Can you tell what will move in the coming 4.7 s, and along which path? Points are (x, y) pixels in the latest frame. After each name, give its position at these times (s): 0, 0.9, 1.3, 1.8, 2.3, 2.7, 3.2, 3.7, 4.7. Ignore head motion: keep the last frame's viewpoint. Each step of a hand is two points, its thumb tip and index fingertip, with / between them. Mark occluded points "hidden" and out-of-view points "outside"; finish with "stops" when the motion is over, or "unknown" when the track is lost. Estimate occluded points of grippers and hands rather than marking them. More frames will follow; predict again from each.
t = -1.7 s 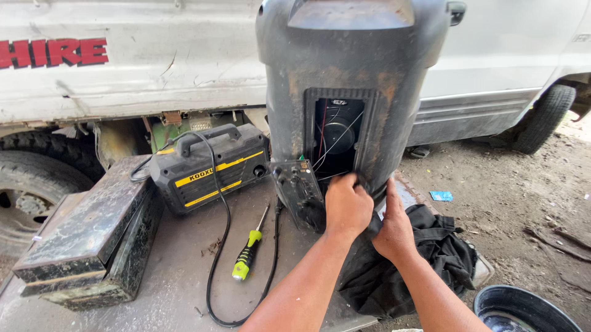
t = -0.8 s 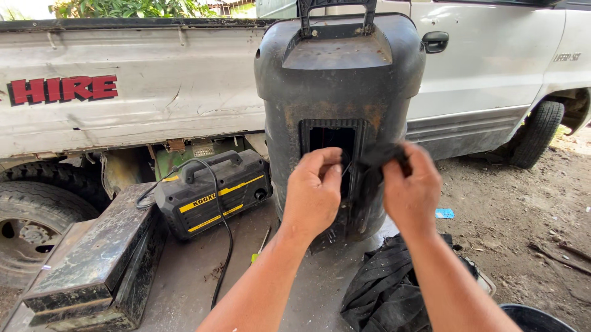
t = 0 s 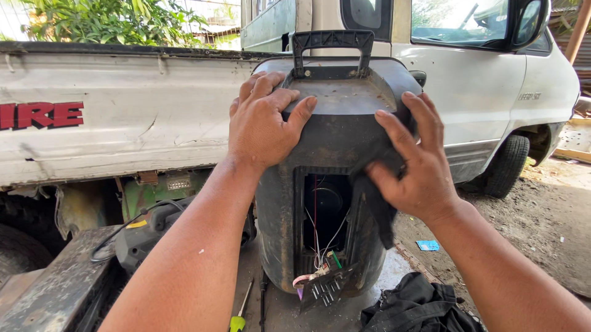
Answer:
large black trolley speaker: (328, 175) (335, 169) (329, 168) (333, 175) (334, 170) (337, 171) (337, 171) (339, 173) (337, 167)
small black cloth rag: (379, 180) (359, 135) (373, 131) (395, 131) (275, 156) (270, 166) (279, 191) (262, 168) (254, 211)
left hand: (313, 104)/(297, 99) (334, 101)/(324, 62) (358, 116)/(344, 98) (387, 125)/(373, 105) (283, 175)/(259, 147) (298, 194)/(265, 168) (308, 215)/(275, 190) (294, 186)/(257, 167) (243, 194)/(238, 194)
right hand: (370, 166)/(379, 116) (365, 103)/(370, 73) (398, 77)/(387, 70) (403, 91)/(393, 85) (383, 102)/(396, 84) (390, 105)/(403, 83) (393, 103)/(406, 83) (391, 106)/(405, 85) (390, 101)/(403, 79)

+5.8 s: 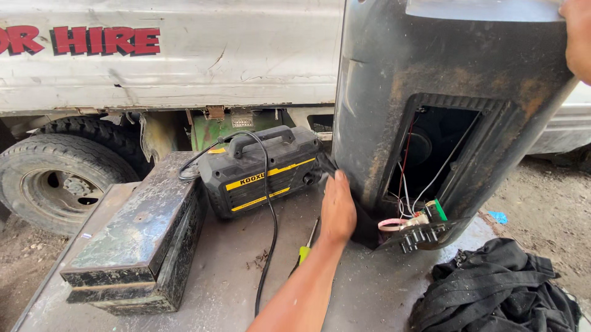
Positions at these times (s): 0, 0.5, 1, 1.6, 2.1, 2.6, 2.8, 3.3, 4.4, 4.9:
small black cloth rag: (342, 189) (342, 184) (331, 159) (348, 96) (329, 138) (345, 206) (351, 213) (352, 243) (363, 265) (363, 265)
black speaker control panel: (418, 237) (418, 237) (418, 237) (418, 237) (418, 237) (408, 231) (410, 228) (422, 209) (433, 162) (424, 166)
left hand: (338, 177)/(344, 175) (342, 172)/(345, 160) (374, 161)/(341, 136) (396, 143)/(362, 101) (338, 166)/(345, 139) (353, 232)/(359, 206) (374, 249)/(367, 220) (381, 266)/(367, 237) (397, 162)/(395, 160) (399, 162)/(397, 160)

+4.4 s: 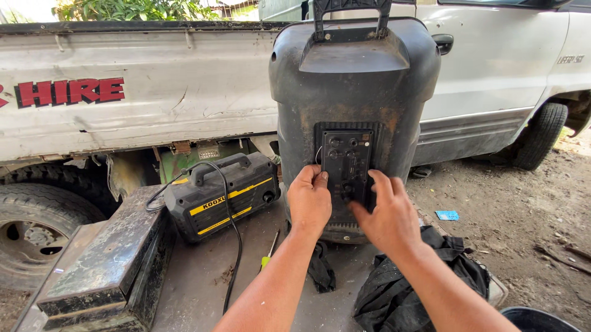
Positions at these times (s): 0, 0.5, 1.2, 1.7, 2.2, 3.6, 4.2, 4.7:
left hand: (323, 172)/(323, 170) (324, 172)/(324, 170) (332, 180)/(321, 176) (343, 154)/(324, 104) (350, 144)/(340, 65) (343, 132)/(335, 67) (345, 136)/(334, 66) (346, 132)/(331, 61)
right hand: (352, 203)/(374, 168) (347, 221)/(366, 219) (350, 209)/(349, 215) (350, 206)/(350, 212) (354, 205)/(348, 212) (352, 205)/(346, 214) stops

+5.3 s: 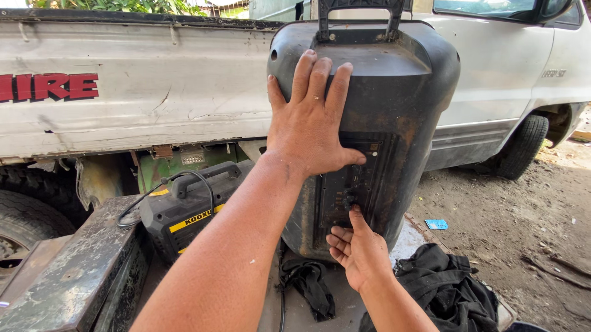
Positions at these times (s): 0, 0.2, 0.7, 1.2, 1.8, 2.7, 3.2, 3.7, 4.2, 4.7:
large black trolley speaker: (358, 136) (358, 136) (355, 134) (355, 135) (360, 134) (351, 159) (342, 192) (346, 191) (350, 190) (368, 142)
black speaker control panel: (350, 186) (349, 186) (351, 182) (350, 181) (355, 182) (364, 168) (356, 187) (359, 185) (361, 184) (368, 173)
left hand: (359, 160)/(347, 67) (353, 171)/(350, 67) (354, 170)/(354, 74) (355, 169)/(354, 75) (359, 169)/(358, 74) (277, 213)/(250, 170) (213, 280)/(216, 272) (208, 291)/(208, 283) (210, 290)/(211, 283) (336, 197)/(340, 191)
right hand: (356, 209)/(341, 224) (355, 208)/(342, 227) (356, 209)/(338, 226) (343, 200)/(355, 192) (349, 201)/(368, 176) (361, 189)/(373, 149) (366, 192)/(372, 168) unknown

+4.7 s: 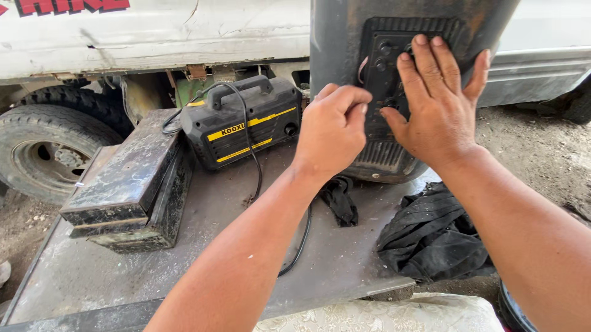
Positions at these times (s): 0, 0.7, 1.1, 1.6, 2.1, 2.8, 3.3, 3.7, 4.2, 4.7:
black speaker control panel: (397, 83) (395, 87) (399, 85) (390, 89) (392, 87) (392, 85) (388, 89) (386, 94) (390, 96) (390, 88)
small dark screw: hidden hidden hidden hidden (393, 88) (393, 86) (387, 87) (395, 85) (427, 55) (425, 49)
left hand: (357, 105)/(363, 99) (386, 80)/(379, 76) (392, 75)/(387, 73) (389, 90)/(386, 88) (392, 91)/(391, 87) (391, 92)/(389, 86) (375, 93)/(384, 83) (374, 96)/(383, 85) (380, 92)/(386, 85) (384, 80)/(361, 61)
right hand: (384, 114)/(405, 58) (386, 113)/(420, 45) (386, 111)/(423, 54) (386, 116)/(402, 94) (390, 114)/(401, 88) (399, 102)/(397, 91) (395, 97)/(393, 91) (405, 86)/(404, 79) (428, 63)/(429, 55) (424, 58)/(429, 53)

